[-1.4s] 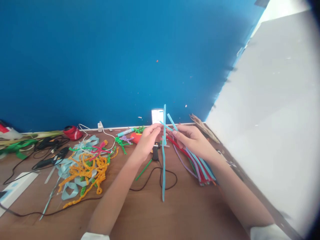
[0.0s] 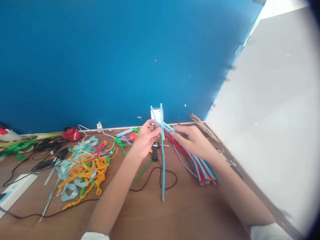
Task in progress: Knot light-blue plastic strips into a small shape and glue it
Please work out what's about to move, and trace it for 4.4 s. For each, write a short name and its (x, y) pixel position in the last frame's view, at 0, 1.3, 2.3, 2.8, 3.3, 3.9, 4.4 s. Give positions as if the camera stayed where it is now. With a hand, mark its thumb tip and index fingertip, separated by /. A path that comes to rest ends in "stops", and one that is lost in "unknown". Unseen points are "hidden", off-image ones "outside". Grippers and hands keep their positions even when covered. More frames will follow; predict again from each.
knotted light-blue strips: (162, 125) (161, 129) (163, 127) (165, 127) (167, 129) stops
left hand: (163, 129)/(156, 124) (160, 125)/(157, 122) (165, 126)/(163, 133) (168, 128)/(166, 132) (166, 128)/(163, 133) (168, 131)/(168, 132) (170, 133)/(169, 140)
right hand: (172, 132)/(173, 141) (170, 136)/(168, 142) (172, 133)/(165, 134) (174, 131)/(169, 134) stops

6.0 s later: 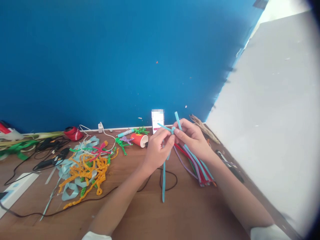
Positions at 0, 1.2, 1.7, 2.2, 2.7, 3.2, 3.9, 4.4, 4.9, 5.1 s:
knotted light-blue strips: (173, 131) (177, 139) (180, 142) (182, 140) (183, 138) (178, 138) (176, 130) (175, 130) (176, 131) (178, 132)
left hand: (174, 136)/(175, 143) (174, 144)/(169, 149) (175, 149)/(171, 153) (176, 145)/(178, 149) (175, 146)/(181, 145) (174, 145)/(178, 145) (176, 139)/(174, 143) (176, 139)/(171, 144) (175, 135)/(174, 139) (176, 137)/(176, 143)
right hand: (175, 130)/(175, 131) (178, 124)/(178, 130) (196, 113)/(195, 119) (198, 112)/(197, 119) (190, 116)/(190, 121) (176, 131)/(176, 136) (180, 123)/(182, 126) (179, 123)/(180, 127) (180, 123)/(179, 128) (183, 120)/(180, 128)

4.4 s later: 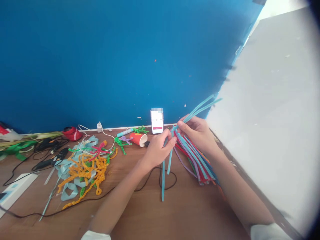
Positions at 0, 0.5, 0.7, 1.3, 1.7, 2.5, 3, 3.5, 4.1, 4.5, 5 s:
knotted light-blue strips: (174, 129) (174, 130) (177, 131) (178, 121) (170, 129) (167, 129) (169, 130) (180, 132) (192, 141) (182, 140) (181, 140)
left hand: (175, 139)/(170, 143) (174, 134)/(173, 138) (175, 136)/(175, 143) (177, 142)/(181, 141) (165, 127)/(174, 131) (160, 124)/(157, 124) (165, 127)/(163, 130) (168, 135)/(177, 135) (177, 148)/(193, 147) (180, 141)/(180, 140) (183, 143)/(180, 150)
right hand: (178, 122)/(179, 126) (178, 122)/(177, 127) (181, 119)/(179, 127) (193, 113)/(187, 117) (182, 122)/(179, 128) (181, 120)/(179, 125) (182, 118)/(180, 122) (192, 112)/(189, 119) (194, 112)/(188, 119) (184, 118)/(182, 126) (181, 120)/(177, 127)

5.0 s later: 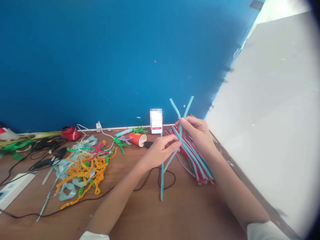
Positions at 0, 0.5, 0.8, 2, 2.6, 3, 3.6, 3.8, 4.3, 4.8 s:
knotted light-blue strips: (181, 139) (181, 139) (180, 139) (167, 131) (170, 132) (170, 131) (162, 128) (157, 127) (158, 127) (160, 127)
left hand: (182, 142)/(179, 149) (184, 145)/(178, 144) (182, 144)/(177, 143) (167, 128)/(166, 131) (167, 128)/(167, 131) (172, 132)/(169, 131) (161, 124)/(164, 125) (155, 124)/(159, 122) (156, 124)/(155, 119) (162, 125)/(158, 126)
right hand: (180, 120)/(177, 126) (179, 121)/(184, 128) (177, 121)/(182, 127) (180, 119)/(178, 125) (191, 113)/(185, 122) (188, 116)/(183, 123) (174, 127)/(176, 133) (168, 132)/(170, 139) (172, 126)/(174, 130) (173, 127)/(176, 130)

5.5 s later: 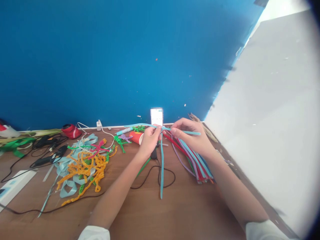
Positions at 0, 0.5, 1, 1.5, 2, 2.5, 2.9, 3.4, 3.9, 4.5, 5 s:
left hand: (162, 126)/(164, 134) (161, 125)/(164, 123) (164, 125)/(166, 127) (165, 125)/(164, 133) (166, 127)/(167, 130) (162, 126)/(164, 126) unknown
right hand: (172, 130)/(173, 132) (168, 128)/(169, 132) (169, 128)/(167, 132) (166, 129)/(167, 132) (178, 119)/(183, 114) (182, 121)/(180, 120) (167, 127)/(163, 131) (166, 129)/(164, 129) (166, 130)/(169, 134) (168, 128)/(170, 133) (167, 131)/(165, 128)

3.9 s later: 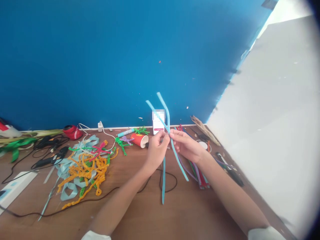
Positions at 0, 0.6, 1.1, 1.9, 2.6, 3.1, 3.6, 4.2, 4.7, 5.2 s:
left hand: (169, 134)/(168, 142) (175, 136)/(170, 142) (169, 133)/(167, 138) (174, 136)/(174, 132) (168, 128)/(167, 139) (167, 130)/(165, 139) (168, 133)/(167, 140) (170, 133)/(166, 140) (168, 137)/(165, 144) (167, 132)/(165, 138)
right hand: (169, 135)/(172, 139) (171, 133)/(173, 138) (170, 136)/(168, 133) (175, 137)/(171, 140) (175, 135)/(170, 135) (171, 138)/(166, 138) (174, 138)/(167, 137) (171, 137)/(172, 141) (171, 134)/(173, 139) (173, 130)/(172, 133)

